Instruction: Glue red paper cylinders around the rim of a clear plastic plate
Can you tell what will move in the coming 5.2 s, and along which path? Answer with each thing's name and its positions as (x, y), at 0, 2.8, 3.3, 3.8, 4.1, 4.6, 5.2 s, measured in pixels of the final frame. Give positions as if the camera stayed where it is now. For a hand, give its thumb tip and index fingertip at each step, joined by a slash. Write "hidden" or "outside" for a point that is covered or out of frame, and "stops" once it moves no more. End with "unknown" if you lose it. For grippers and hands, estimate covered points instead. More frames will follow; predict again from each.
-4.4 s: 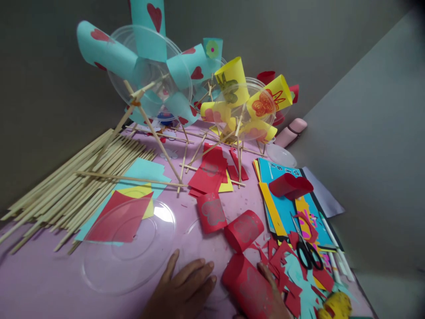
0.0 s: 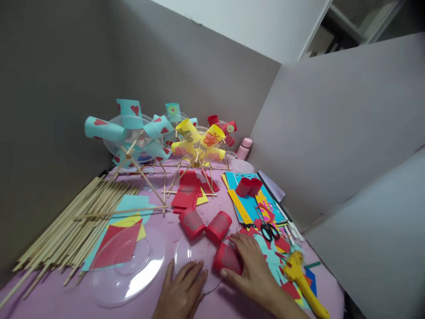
clear plastic plate with red cylinders: (201, 257) hidden (208, 241) (205, 247) (203, 251) stops
red paper cylinder: (228, 261) (224, 224) stops
red paper cylinder: (244, 187) (244, 187) (243, 183) (250, 246) (230, 260) (230, 268) (229, 266)
right hand: (221, 272)/(227, 241) (248, 236)/(242, 234) (239, 182)/(240, 181) (269, 239)/(264, 246) (249, 257)/(247, 263) (246, 268)/(243, 268) (240, 269)/(237, 272)

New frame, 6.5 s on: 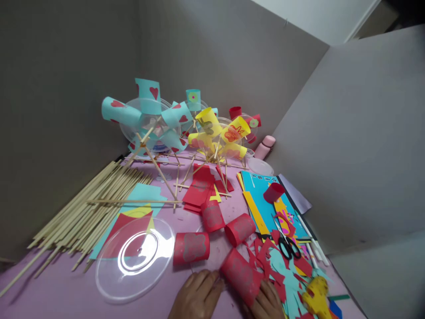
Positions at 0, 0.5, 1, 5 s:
left hand: (215, 294)/(224, 283) (218, 291)/(223, 277) (220, 280)/(229, 254) (211, 289)/(219, 283)

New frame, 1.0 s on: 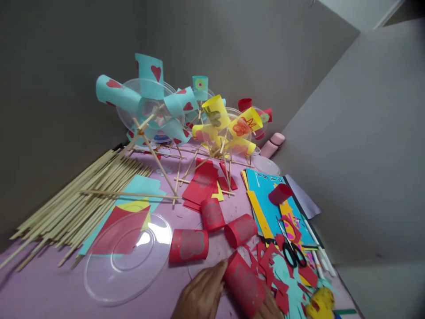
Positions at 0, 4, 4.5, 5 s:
red paper cylinder: (244, 284) (242, 281) (240, 275) (244, 274)
left hand: (219, 288)/(231, 260) (209, 297)/(217, 289) unknown
right hand: (281, 300)/(278, 288) (281, 302)/(272, 279) (235, 300)/(227, 271) (239, 306)/(230, 269)

